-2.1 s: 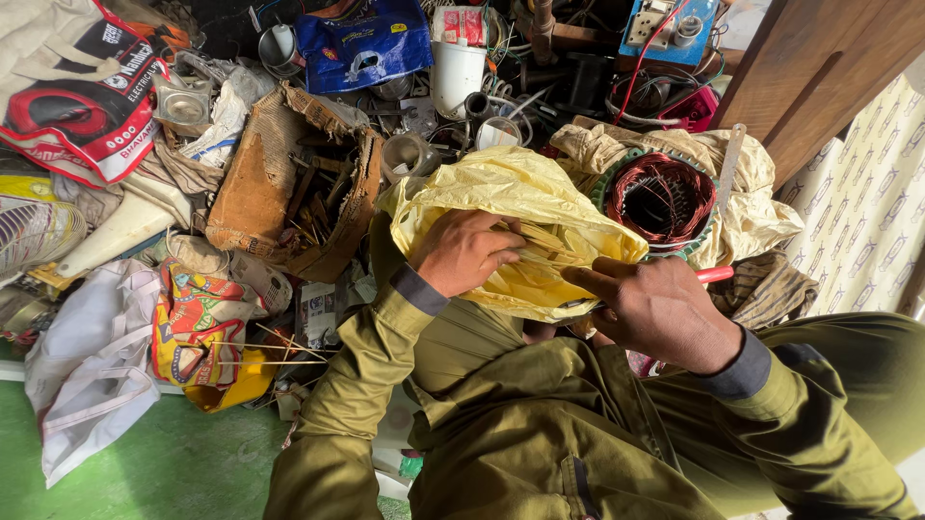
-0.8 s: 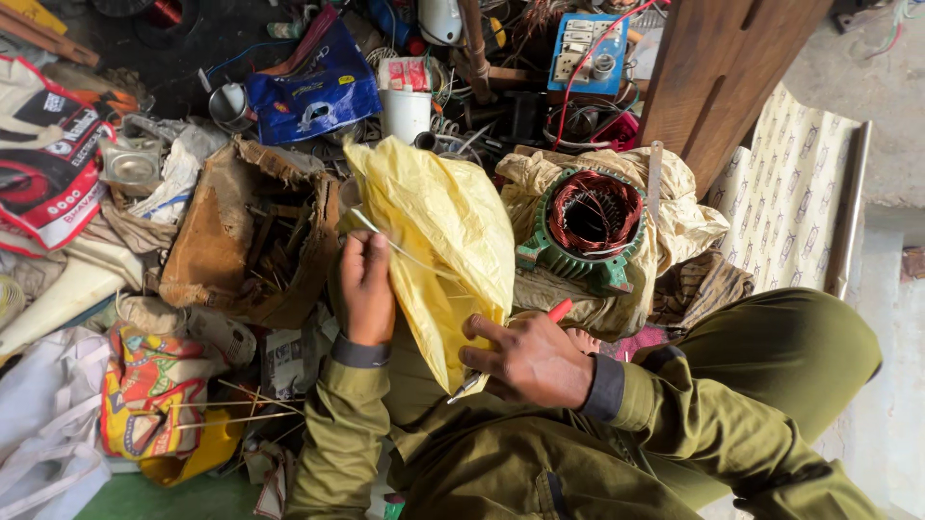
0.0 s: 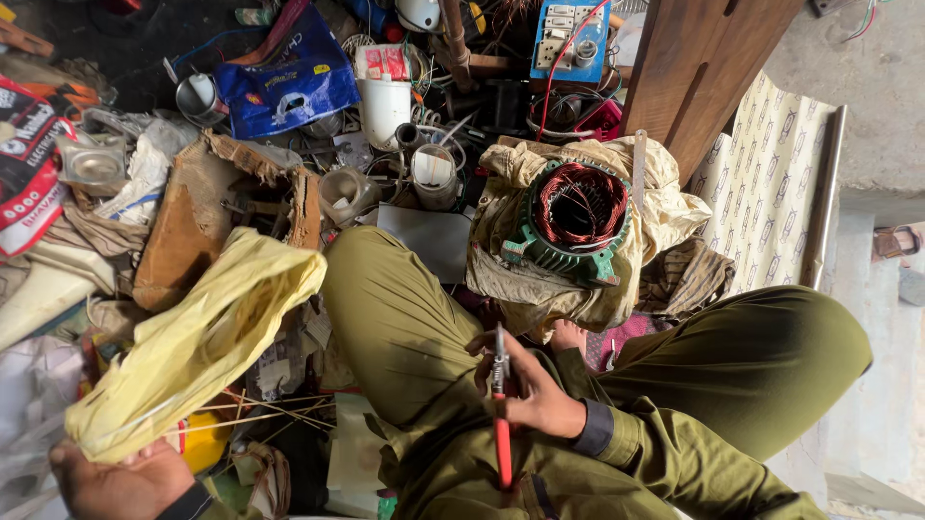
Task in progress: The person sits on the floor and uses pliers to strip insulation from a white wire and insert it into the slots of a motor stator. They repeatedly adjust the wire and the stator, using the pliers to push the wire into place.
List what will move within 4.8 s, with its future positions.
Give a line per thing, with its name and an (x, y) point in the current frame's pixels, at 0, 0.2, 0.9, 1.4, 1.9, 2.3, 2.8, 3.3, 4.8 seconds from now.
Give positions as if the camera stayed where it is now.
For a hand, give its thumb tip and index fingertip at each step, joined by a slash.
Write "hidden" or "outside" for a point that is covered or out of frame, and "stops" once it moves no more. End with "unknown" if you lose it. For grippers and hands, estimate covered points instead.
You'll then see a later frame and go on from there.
yellow plastic bag: (199, 344) (229, 343) stops
red-handled pliers: (502, 402) (459, 413) (489, 357) (480, 351) (481, 348) (484, 350) (545, 336) (632, 325) (636, 232)
long white wire: (208, 383) (157, 419) (326, 333) (323, 329) (321, 328) (334, 320) (380, 288) stops
short white insulation sleeve: hidden hidden hidden hidden hidden hidden (434, 300) (481, 272) hidden
left hand: (41, 447)/(71, 393) (118, 421)/(113, 425) (422, 299)/(423, 296) (409, 314)/(415, 310) (410, 313)/(418, 310) (417, 311)/(423, 305) (435, 303)/(436, 296) (489, 284)/(483, 271) (593, 259)/(601, 240)
right hand: (489, 412)/(480, 333) (477, 451)/(448, 375) (488, 369)/(460, 339) (479, 362)/(459, 338) (477, 360)/(465, 336) (480, 362)/(468, 331) (532, 348)/(532, 309) (623, 320)/(660, 302) (641, 275)/(648, 260)

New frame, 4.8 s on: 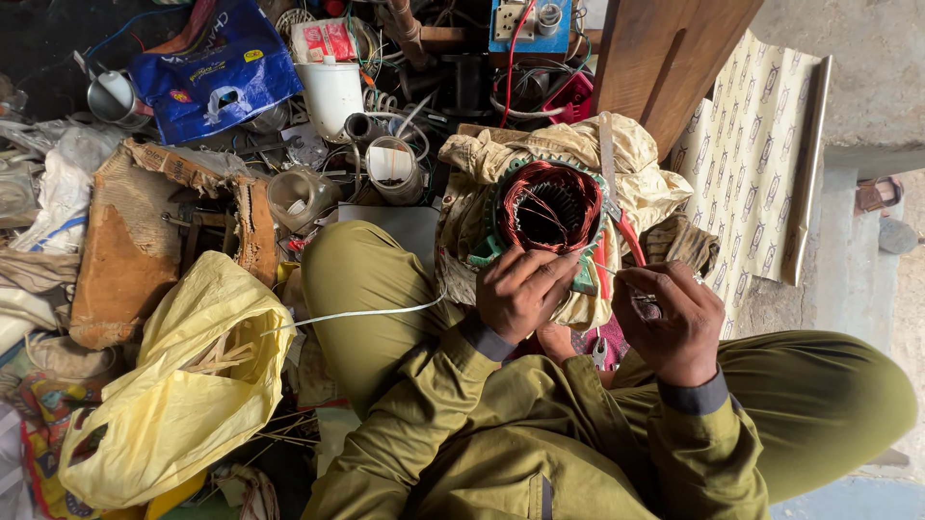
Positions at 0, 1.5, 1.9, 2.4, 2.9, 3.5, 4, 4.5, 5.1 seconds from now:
short white insulation sleeve: hidden hidden hidden (583, 260) (577, 253) (573, 251) (568, 254) (570, 256) (559, 259)
left hand: (567, 271)/(574, 251) (566, 273)/(574, 254) (573, 264)/(576, 253) (571, 266)/(576, 254) (583, 272)/(568, 257) (555, 264)/(552, 255) (541, 266)/(559, 252) (555, 268)/(559, 251) (544, 267)/(538, 256)
right hand: (621, 287)/(628, 272) (602, 270)/(606, 252) (598, 264)/(602, 251) (601, 272)/(603, 260) (585, 270)/(583, 255) (582, 265)/(585, 250) (585, 274)/(580, 254) (585, 262)/(587, 243) (586, 262)/(592, 242)

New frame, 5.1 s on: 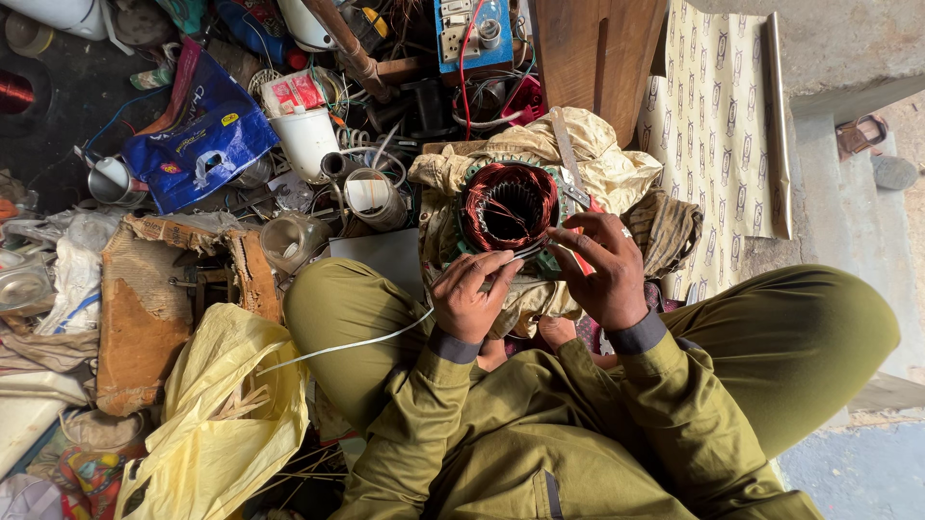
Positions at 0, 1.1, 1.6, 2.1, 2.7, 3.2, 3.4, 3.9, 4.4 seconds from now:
red-handled pliers: (582, 211) (582, 211) (582, 211) (582, 211) (584, 215) (635, 210) (616, 271) (582, 284) (575, 288)
short white insulation sleeve: (526, 251) (535, 246) (545, 246) stops
left hand: (515, 262)/(505, 252) (514, 272)/(528, 255) (541, 263)/(541, 251) (540, 255)/(544, 241) (542, 251)/(535, 242) stops
right hand: (553, 250)/(553, 230) (548, 256)/(554, 241) (554, 266)/(550, 243) (553, 264)/(553, 246) (561, 262)/(586, 221) (602, 244)/(619, 225) (599, 308)/(609, 293) (582, 313)/(599, 308) (581, 318)/(584, 309)

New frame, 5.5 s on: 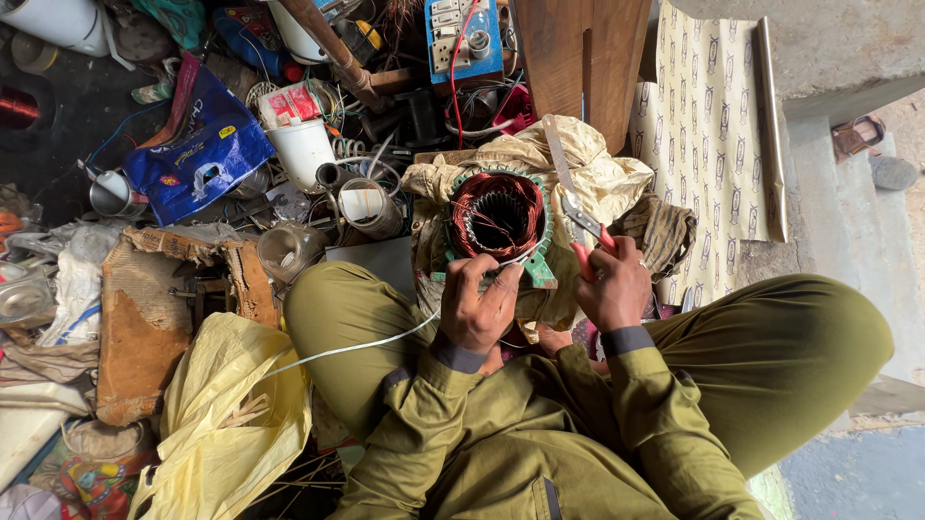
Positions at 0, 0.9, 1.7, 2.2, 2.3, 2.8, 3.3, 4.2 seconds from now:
red-handled pliers: (590, 235) (569, 236) (541, 271) stops
left hand: (511, 273)/(518, 260) (509, 258)/(502, 245) (508, 264)/(503, 256) (511, 263)/(491, 227) (511, 265)/(492, 226) (511, 272)/(492, 229) (510, 267)/(492, 233) (500, 223)/(489, 226)
right hand: (580, 266)/(589, 268) (556, 272)/(573, 242) (539, 256)/(535, 236) (533, 259)/(525, 235) (532, 257)/(525, 236) (532, 258)/(525, 239) (525, 266)/(521, 245) (525, 250)/(521, 233)

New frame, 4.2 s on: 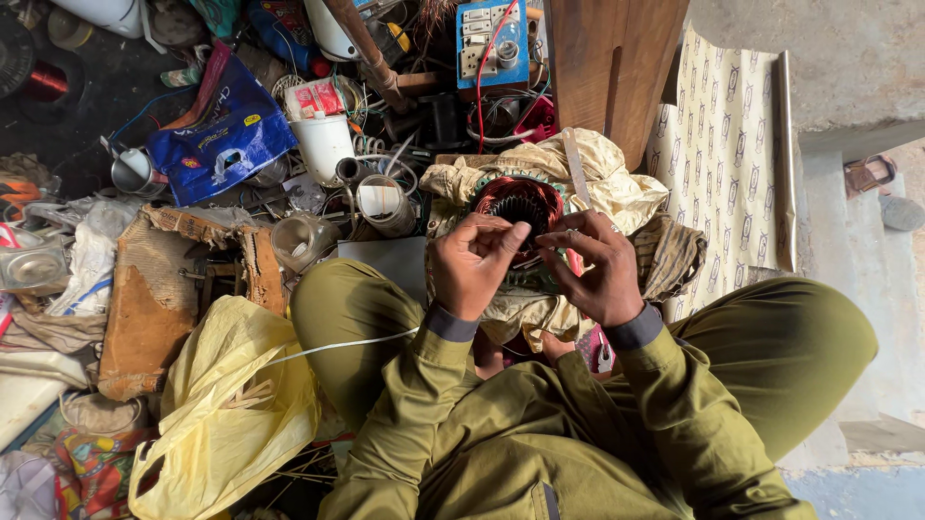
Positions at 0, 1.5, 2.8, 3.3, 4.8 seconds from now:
left hand: (522, 226)/(510, 228) (528, 255)/(525, 245) (523, 248)/(517, 203) (524, 248)/(529, 247) (537, 238)/(539, 234)
right hand: (544, 255)/(541, 237) (543, 233)/(544, 229) (542, 261)/(542, 247) (549, 248)/(555, 240) (557, 262)/(551, 256)

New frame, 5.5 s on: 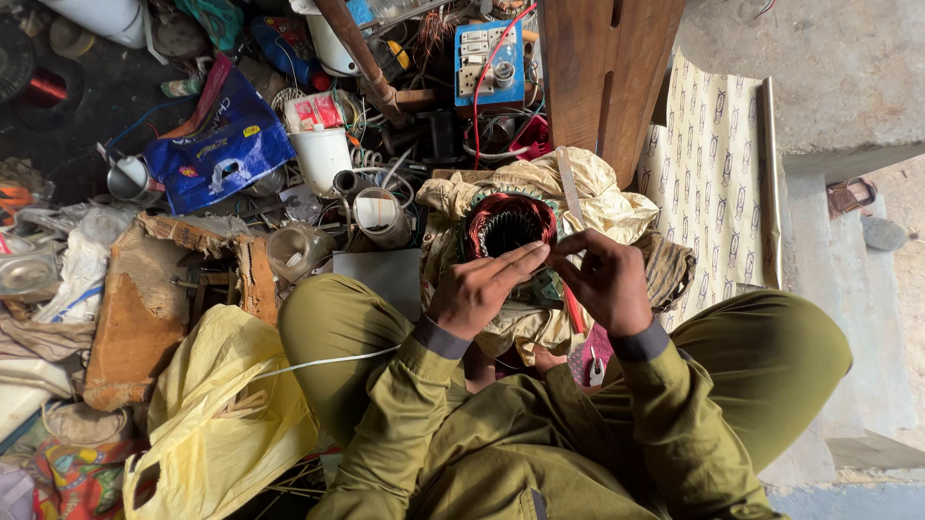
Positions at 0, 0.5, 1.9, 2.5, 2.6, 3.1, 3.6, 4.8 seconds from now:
left hand: (518, 272)/(549, 248) (518, 269)/(518, 254) (535, 292)/(546, 287) (527, 254)/(526, 243) (514, 252)/(514, 249) (540, 300)/(545, 297) (527, 274)/(521, 246) (521, 271)/(497, 229)
right hand: (556, 264)/(559, 250) (549, 266)/(549, 255) (528, 247)/(529, 243) (545, 312)/(543, 291) (554, 292)/(546, 276) (538, 259)/(531, 249) (554, 306)/(549, 281) (537, 272)/(529, 256)

